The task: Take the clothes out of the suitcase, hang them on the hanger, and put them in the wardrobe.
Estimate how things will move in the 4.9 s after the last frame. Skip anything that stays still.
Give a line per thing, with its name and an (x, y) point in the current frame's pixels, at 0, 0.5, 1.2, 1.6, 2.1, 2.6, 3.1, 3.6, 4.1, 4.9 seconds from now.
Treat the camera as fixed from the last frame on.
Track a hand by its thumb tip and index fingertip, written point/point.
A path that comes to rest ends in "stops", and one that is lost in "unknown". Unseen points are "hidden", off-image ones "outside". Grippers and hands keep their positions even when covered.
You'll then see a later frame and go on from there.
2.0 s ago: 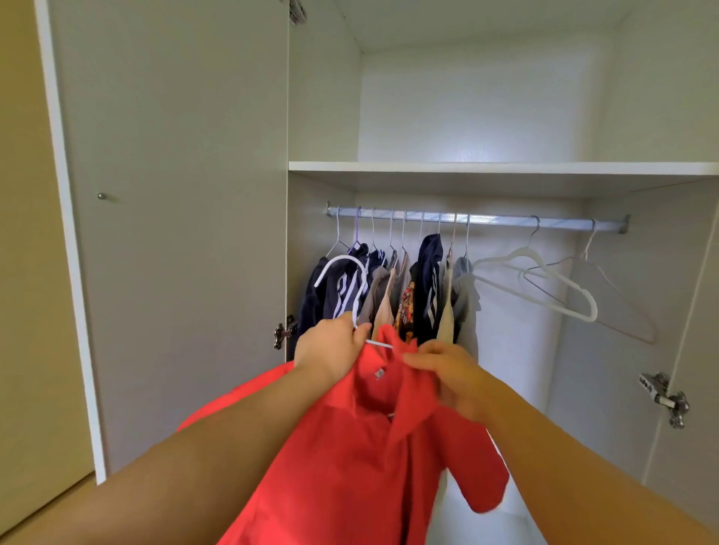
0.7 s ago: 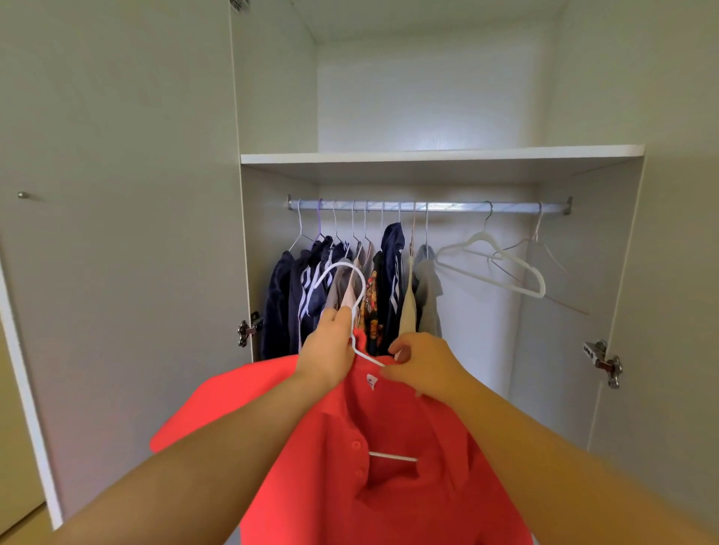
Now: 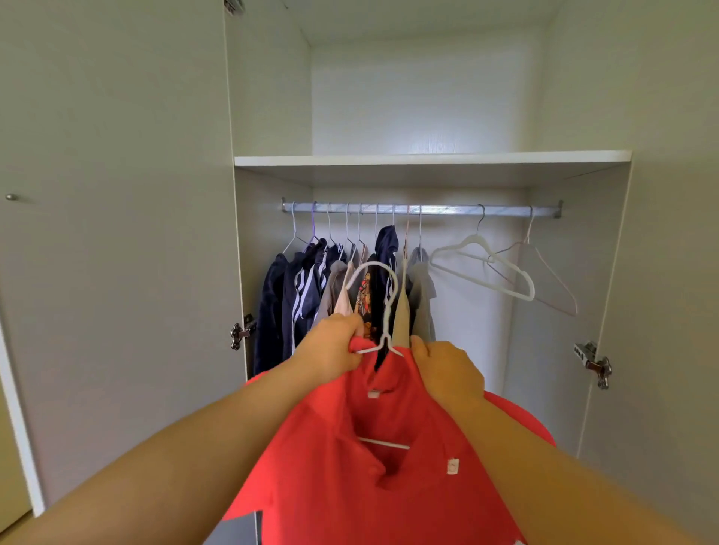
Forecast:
red polo shirt: (376, 466) (401, 453) (444, 451) (493, 458) (556, 431) (504, 356) (453, 296) (437, 296) (439, 299) (439, 338)
white wire hanger: (385, 346) (431, 342) (476, 341) (527, 360) (562, 341) (506, 267) (451, 224) (430, 230) (435, 231) (446, 244)
left hand: (356, 353)/(355, 343) (384, 354)/(383, 346) (376, 332)/(380, 325) (452, 362)/(450, 369) (459, 357)/(468, 359) (434, 290)/(441, 295) (426, 259)/(429, 257) (418, 258)/(422, 262) (416, 261)/(417, 257) (406, 341)/(404, 337)
right hand: (417, 330)/(419, 358) (463, 342)/(454, 371) (510, 348)/(523, 380) (528, 376)/(536, 399) (562, 376)/(559, 376) (510, 312)/(507, 307) (458, 256)/(455, 251) (434, 261)/(432, 258) (438, 261)/(437, 260) (421, 359)/(428, 359)

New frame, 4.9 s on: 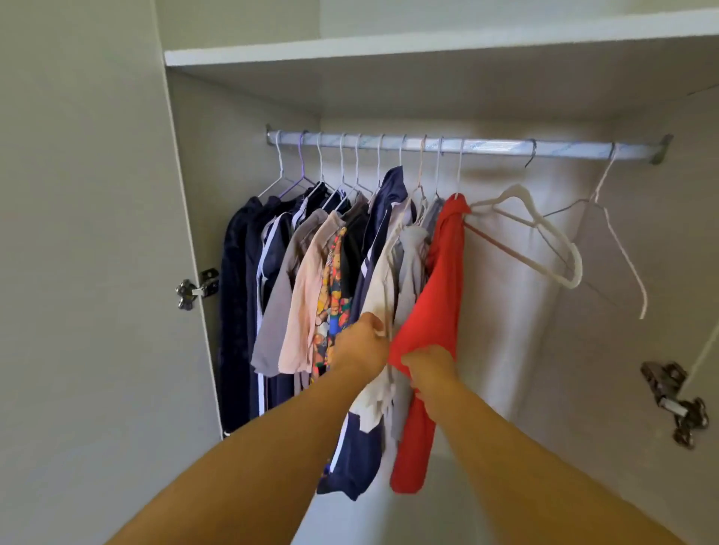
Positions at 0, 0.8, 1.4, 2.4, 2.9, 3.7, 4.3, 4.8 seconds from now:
left hand: (377, 332)/(380, 324) outside outside outside outside outside outside outside
right hand: (400, 357)/(407, 360) outside outside outside outside outside outside outside

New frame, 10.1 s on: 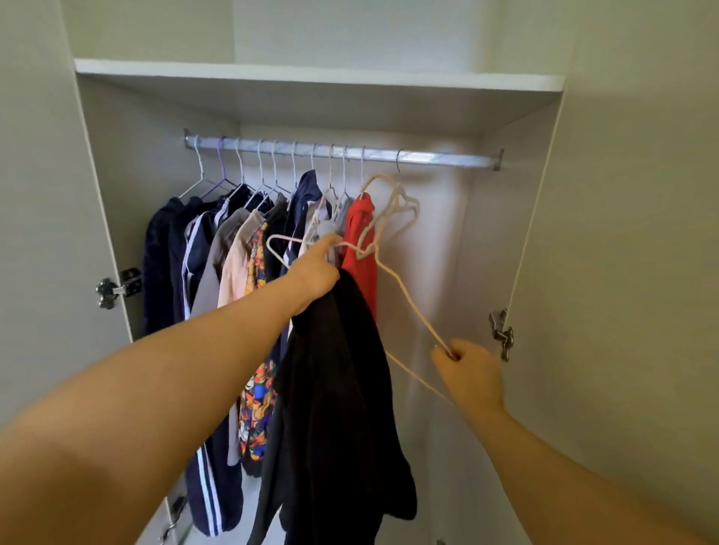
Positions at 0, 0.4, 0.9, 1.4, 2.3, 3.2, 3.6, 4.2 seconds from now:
black shirt with yellow print: (335, 416) (281, 435) (222, 418) (176, 418) (248, 424) (279, 385) (262, 384) (275, 407)
pink wire hanger: (370, 249) (315, 279) (361, 301) (406, 297) (378, 298) (343, 158) (319, 153) (289, 242)
left hand: (328, 274)/(348, 244) (293, 278)/(307, 278) (181, 276)/(186, 278) (185, 238)/(193, 245) (291, 299)/(302, 269) (279, 209)/(276, 193) (245, 197)/(242, 186) (229, 263)/(205, 281)
right hand: (440, 348)/(456, 368) (319, 341)/(330, 341) (350, 303)/(341, 313) (387, 287)/(389, 310) (364, 302)/(361, 320) (357, 403)/(344, 387) (370, 372)/(370, 374) (441, 335)/(429, 328)

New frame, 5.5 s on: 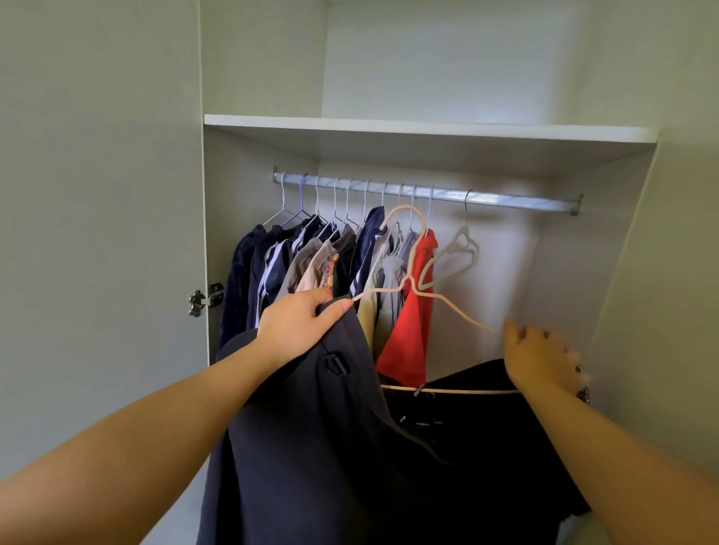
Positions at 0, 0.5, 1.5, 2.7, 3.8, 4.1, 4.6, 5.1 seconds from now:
black shirt with yellow print: (365, 449) (380, 451) (401, 423) (411, 362) (534, 463) (525, 397) (486, 298) (498, 302)
pink wire hanger: (409, 282) (426, 295) (440, 289) (439, 261) (555, 345) (550, 291) (513, 216) (517, 229)
left hand: (347, 293)/(326, 316) (363, 302)/(344, 322) (393, 298)/(374, 308) (419, 260)/(421, 264) (463, 304)/(471, 302) (472, 270)/(472, 271) (472, 229)/(474, 227) (470, 235)/(475, 231)
right hand: (515, 324)/(517, 343) (547, 369)/(538, 361) (494, 322)/(489, 310) (449, 280)/(454, 288) (531, 363)/(525, 373) (534, 310)/(525, 311) (505, 228)/(502, 229) (513, 246)/(510, 245)

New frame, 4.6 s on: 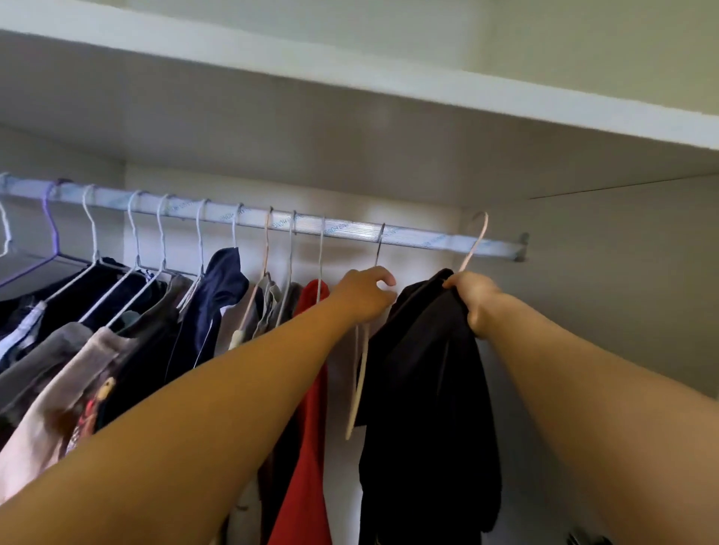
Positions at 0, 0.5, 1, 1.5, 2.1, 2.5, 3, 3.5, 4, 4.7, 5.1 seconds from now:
black shirt with yellow print: (427, 410) (435, 399) outside outside outside outside outside outside outside outside outside
pink wire hanger: (461, 272) (460, 288) (455, 290) (453, 290) stops
left hand: (393, 290)/(394, 284) (383, 293)/(389, 284) (389, 298)/(390, 286) (395, 314)/(380, 286) outside outside outside outside outside outside/(288, 538) (320, 401)/(304, 374)
right hand: (443, 288)/(437, 288) (443, 306)/(440, 306) (461, 305)/(461, 312) (459, 332)/(456, 335) outside outside outside outside outside (453, 496)/(477, 501) (396, 389)/(404, 372)

